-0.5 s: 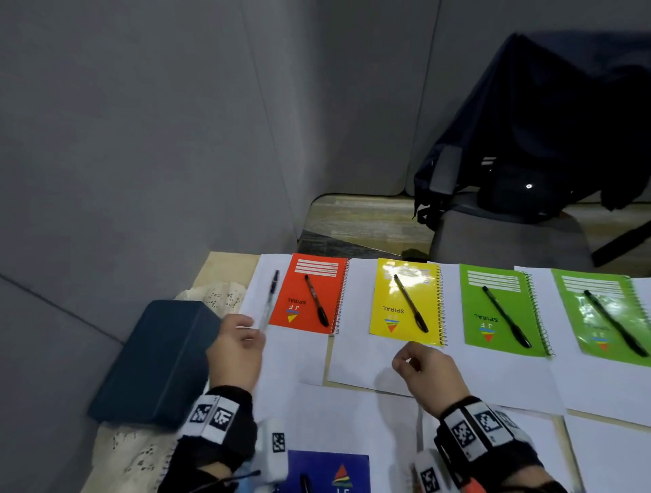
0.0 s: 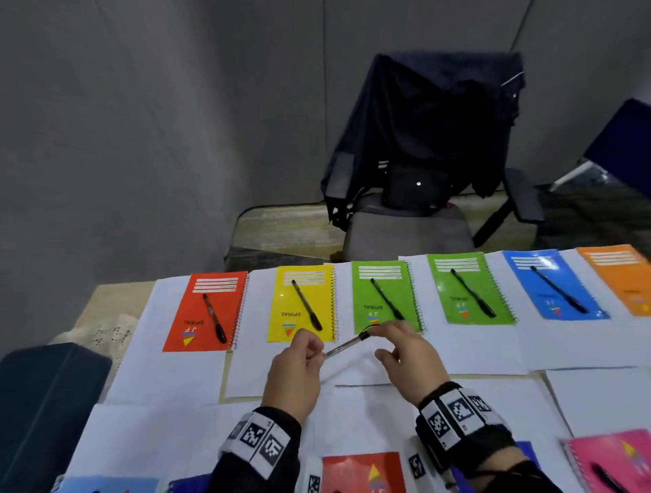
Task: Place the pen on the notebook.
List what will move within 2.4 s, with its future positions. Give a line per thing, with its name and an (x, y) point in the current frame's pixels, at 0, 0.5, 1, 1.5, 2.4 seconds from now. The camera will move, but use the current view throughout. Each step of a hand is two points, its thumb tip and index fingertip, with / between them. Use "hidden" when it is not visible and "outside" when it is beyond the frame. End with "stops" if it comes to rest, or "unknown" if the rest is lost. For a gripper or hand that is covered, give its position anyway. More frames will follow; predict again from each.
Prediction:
clear ballpoint pen with black cap: (344, 347) (494, 359) (561, 340) (643, 298) (646, 278)
left hand: (319, 355)/(325, 351) (449, 347)/(471, 351) (533, 317)/(544, 318) (547, 332)/(530, 309) (526, 319)/(509, 286)
right hand: (379, 352)/(367, 332) (516, 365)/(503, 346) (589, 360)/(575, 351) outside outside

